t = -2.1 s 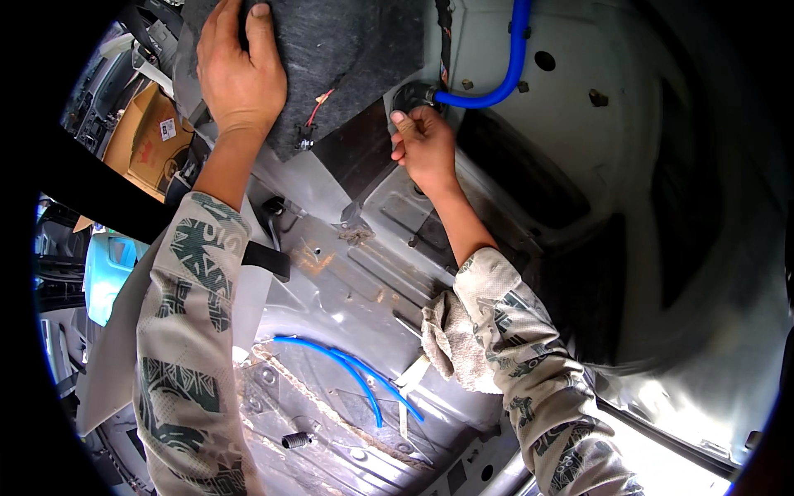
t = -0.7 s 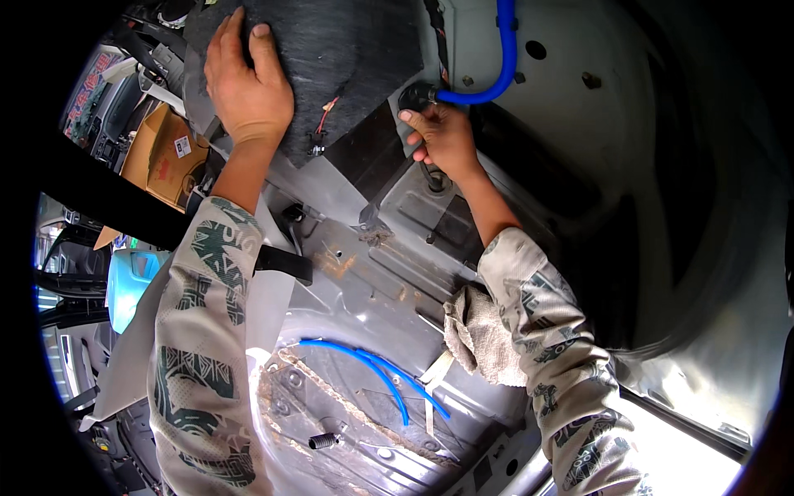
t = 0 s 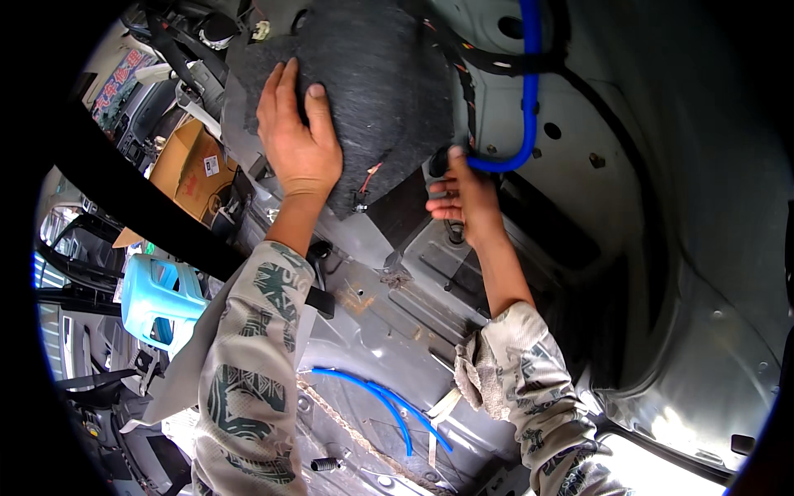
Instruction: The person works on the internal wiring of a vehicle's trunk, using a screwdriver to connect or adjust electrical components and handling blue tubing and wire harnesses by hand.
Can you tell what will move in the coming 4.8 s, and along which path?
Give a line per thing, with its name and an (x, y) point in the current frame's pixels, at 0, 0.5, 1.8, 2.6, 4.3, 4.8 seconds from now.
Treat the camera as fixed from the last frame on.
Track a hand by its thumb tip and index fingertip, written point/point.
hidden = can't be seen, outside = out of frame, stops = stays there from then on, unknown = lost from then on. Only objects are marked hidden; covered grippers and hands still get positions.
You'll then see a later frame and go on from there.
right hand: (447, 150)/(445, 173) (453, 156)/(453, 160) (460, 226)/(460, 213) (454, 369)/(459, 362) (437, 192)/(437, 204) (434, 195)/(434, 208)

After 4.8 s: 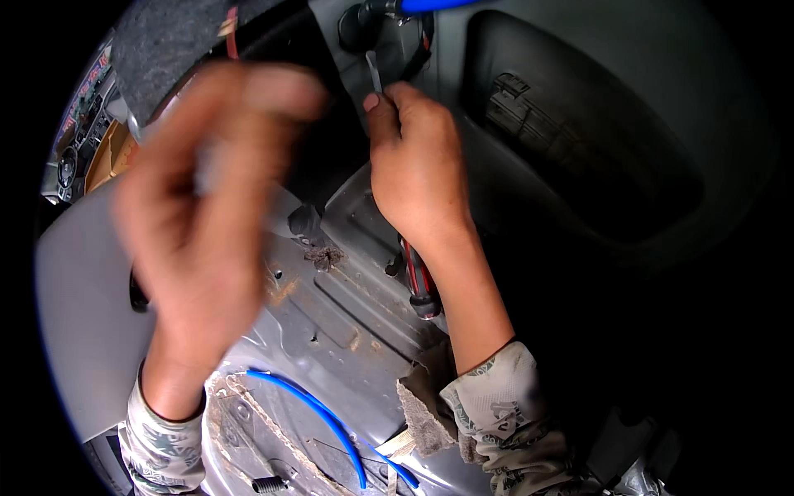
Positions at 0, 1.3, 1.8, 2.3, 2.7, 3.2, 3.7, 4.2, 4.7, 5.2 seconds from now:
red and black flathead screwdriver: (403, 211) (437, 194) (426, 188) (419, 180) (441, 181) (449, 179) (447, 181) (441, 179) (433, 173) (421, 204)
left hand: (250, 95)/(281, 68) (393, 78)/(403, 77) (445, 85)/(432, 96) (434, 83)/(422, 86) (447, 78)/(438, 83) (466, 80)/(453, 82) (465, 82)/(452, 87) (452, 68)/(439, 81) (447, 65)/(436, 81) (434, 88)/(424, 106)
right hand: (371, 100)/(375, 125) (421, 215)/(432, 176) (416, 207)/(426, 167) (407, 199)/(418, 159) (429, 206)/(440, 162) (439, 204)/(451, 157) (436, 204)/(449, 156) (427, 199)/(441, 153) (416, 198)/(430, 155) (404, 225)/(408, 184)

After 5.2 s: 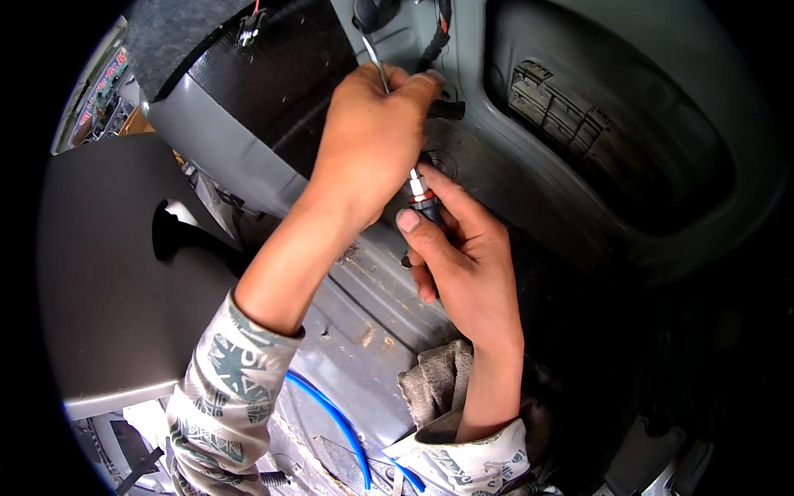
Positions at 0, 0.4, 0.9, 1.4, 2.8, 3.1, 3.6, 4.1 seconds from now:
red and black flathead screwdriver: (421, 193) (401, 183) (378, 180) (417, 176) stops
left hand: (432, 76)/(423, 95) (424, 63)/(408, 84) (423, 68)/(397, 96) (431, 55)/(425, 72) (457, 61)/(438, 80) stops
right hand: (401, 215)/(407, 174) (378, 203)/(385, 165) (356, 195)/(355, 166) (390, 197)/(398, 167) (391, 189)/(413, 155) (392, 193)/(415, 158) (393, 194)/(415, 158) (401, 193)/(419, 159)

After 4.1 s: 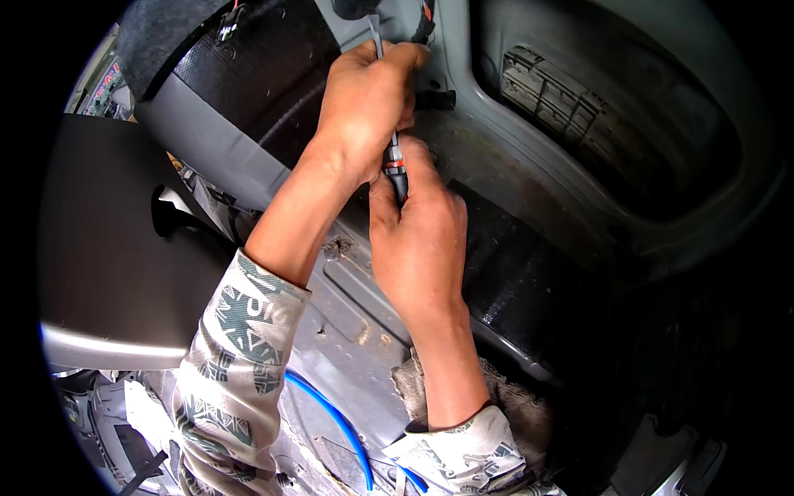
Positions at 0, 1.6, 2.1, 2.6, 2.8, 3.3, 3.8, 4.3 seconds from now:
red and black flathead screwdriver: (395, 162) (402, 168) (395, 166) (393, 161) (399, 167) (421, 169) (419, 169) (413, 182)
left hand: (422, 49)/(406, 69) (416, 54)/(408, 75) (417, 51)/(403, 75) (416, 48)/(403, 67) (420, 53)/(402, 74) (445, 41)/(434, 64) (443, 55)/(436, 72) (424, 61)/(415, 80)
right hand: (383, 178)/(398, 144) (377, 183)/(385, 161) (376, 188)/(395, 143) (378, 174)/(395, 139) (382, 183)/(398, 144) (397, 184)/(408, 152) (400, 186)/(418, 142) (387, 205)/(390, 172)

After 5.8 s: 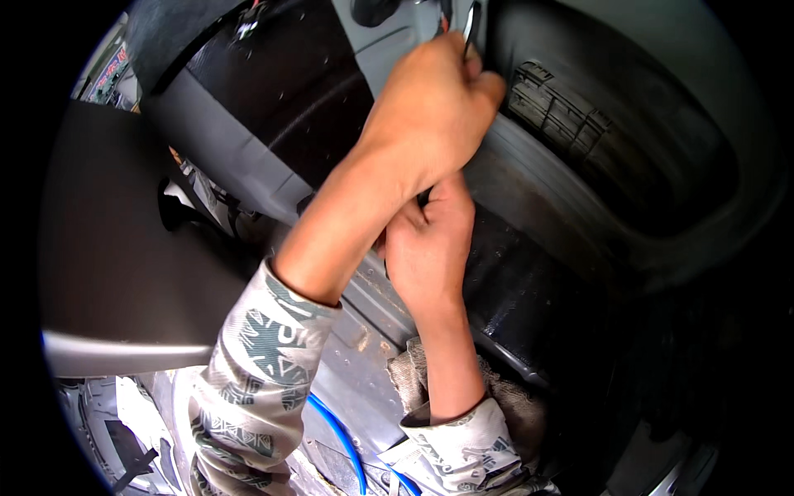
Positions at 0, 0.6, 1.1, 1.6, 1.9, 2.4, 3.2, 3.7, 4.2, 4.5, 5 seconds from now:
red and black flathead screwdriver: (426, 192) (398, 194) (418, 193) (402, 165) (375, 171) (393, 165) (372, 182) (310, 241) (307, 342) (290, 399) (306, 388)
light gray plastic trim panel: (128, 242) (128, 242) (128, 242) (128, 242) (128, 242) (128, 242) (128, 242) (128, 242) (77, 206) (189, 288) (138, 205)
left hand: (477, 83)/(453, 84) (427, 89)/(410, 104) (455, 83)/(435, 92) (439, 52)/(417, 62) (402, 69)/(386, 78) (424, 62)/(408, 67) (411, 71)/(386, 86) (349, 159)/(328, 194) (320, 302)/(314, 308) (323, 309)/(305, 301) (343, 328)/(299, 307)
right hand: (375, 181)/(396, 143) (378, 207)/(392, 162) (388, 203)/(401, 162) (371, 175)/(379, 142) (346, 180)/(355, 150) (358, 166)/(372, 136) (339, 187)/(350, 162) (340, 222)/(350, 218) (374, 173)/(387, 190) (381, 165)/(389, 178) (398, 4)/(405, 35)

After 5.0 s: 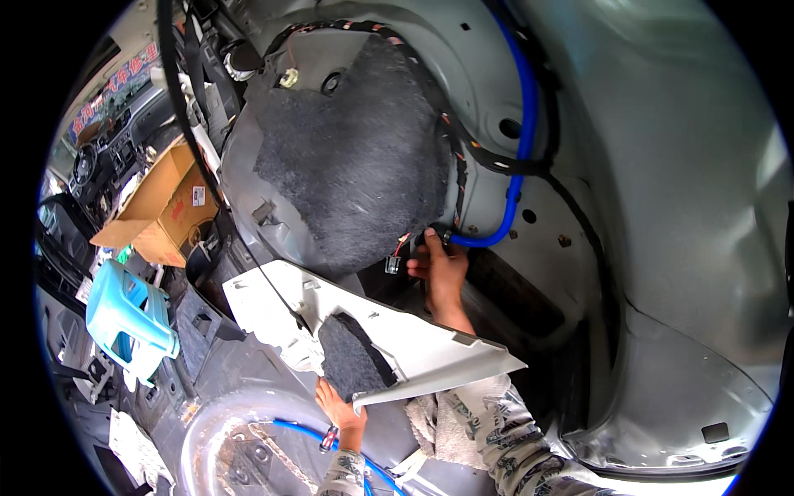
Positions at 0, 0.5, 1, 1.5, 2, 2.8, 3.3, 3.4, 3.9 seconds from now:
right hand: (431, 228)/(429, 240) (428, 232)/(434, 233) (422, 243)/(435, 238) (424, 248)/(439, 235) (432, 238)/(437, 236) (436, 274)/(446, 256) (445, 234)/(444, 236) (454, 232)/(450, 236) (495, 244)/(491, 254)

